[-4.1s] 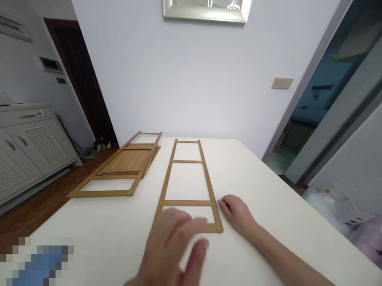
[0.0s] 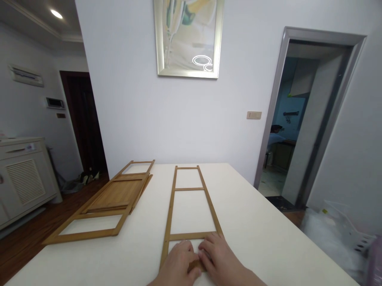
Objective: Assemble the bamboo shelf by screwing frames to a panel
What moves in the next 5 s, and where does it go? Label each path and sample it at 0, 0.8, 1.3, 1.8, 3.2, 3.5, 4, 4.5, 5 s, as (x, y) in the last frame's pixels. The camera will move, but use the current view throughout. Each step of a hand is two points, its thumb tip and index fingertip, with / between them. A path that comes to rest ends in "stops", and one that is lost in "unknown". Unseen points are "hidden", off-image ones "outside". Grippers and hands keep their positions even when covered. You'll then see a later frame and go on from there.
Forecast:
bamboo ladder-style side frame: (191, 207) (197, 189) (206, 181) (192, 191) (169, 210) stops
bamboo ladder-style side frame: (117, 193) (117, 193) (117, 193) (117, 193) (116, 193) (117, 196) (153, 199) (170, 198) (189, 203)
left hand: (196, 269)/(198, 269) (171, 215)/(177, 215) (184, 225)/(190, 229) (160, 209)/(170, 213) (126, 219)/(120, 220) (128, 224)/(125, 227) (169, 233)/(169, 235) (185, 245)/(185, 246) (209, 260)/(203, 244)
right hand: (205, 249)/(202, 253) (209, 243)/(205, 239) (213, 230)/(212, 233) (200, 253)/(194, 241) (195, 273)/(189, 267) (194, 266)/(191, 263) (202, 233)/(198, 235) (203, 227)/(197, 227) (207, 228)/(207, 222)

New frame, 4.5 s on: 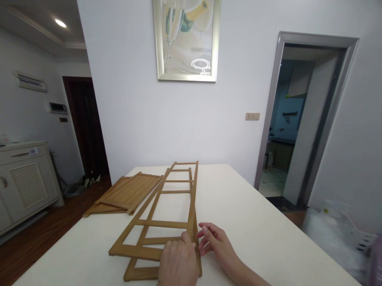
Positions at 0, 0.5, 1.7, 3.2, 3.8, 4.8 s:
bamboo ladder-style side frame: (172, 198) (190, 202) (200, 205) (208, 205) (233, 202) (219, 207)
left hand: (187, 243)/(186, 244) (210, 257)/(204, 241) (183, 230)/(181, 235) (148, 224)/(144, 230) (149, 224)/(143, 231) (152, 225)/(146, 232)
right hand: (203, 225)/(198, 226) (207, 225)/(208, 221) (225, 222)/(225, 223) (236, 221)/(238, 224) (264, 220)/(268, 227) (249, 220)/(248, 223)

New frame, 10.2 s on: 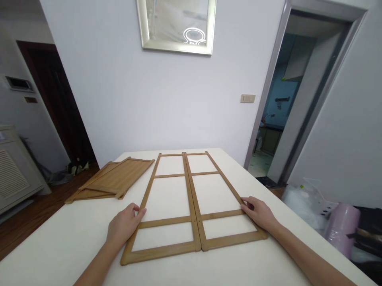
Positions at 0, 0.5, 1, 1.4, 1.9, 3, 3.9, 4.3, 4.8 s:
solid bamboo shelf panel: (120, 176) (120, 176) (120, 176) (120, 176) (121, 177) (118, 178) (135, 172) (163, 168) (174, 179)
left hand: (144, 208)/(138, 213) (143, 209)/(138, 213) (140, 203)/(136, 210) (125, 195)/(117, 194) (129, 193)/(122, 197) (127, 189)/(122, 199) (142, 189)/(141, 188) (179, 200)/(177, 198) (182, 231)/(178, 232)
right hand: (243, 204)/(241, 200) (242, 203)/(241, 200) (242, 203)/(241, 200) (242, 202)/(241, 200) (243, 202)/(241, 200) (249, 202)/(246, 199) (249, 202)/(246, 198) (216, 198)/(211, 196) (197, 216)/(192, 208)

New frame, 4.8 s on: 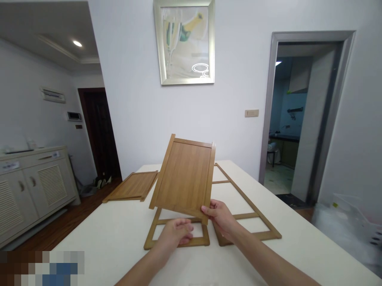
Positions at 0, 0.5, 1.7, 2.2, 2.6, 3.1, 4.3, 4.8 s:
solid bamboo shelf panel: (185, 177) (178, 182) (176, 183) stops
left hand: (191, 221)/(189, 225) (151, 213)/(153, 207) (152, 215)/(155, 211) stops
right hand: (203, 206)/(200, 203) (200, 211)/(197, 206) (200, 205)/(204, 212) stops

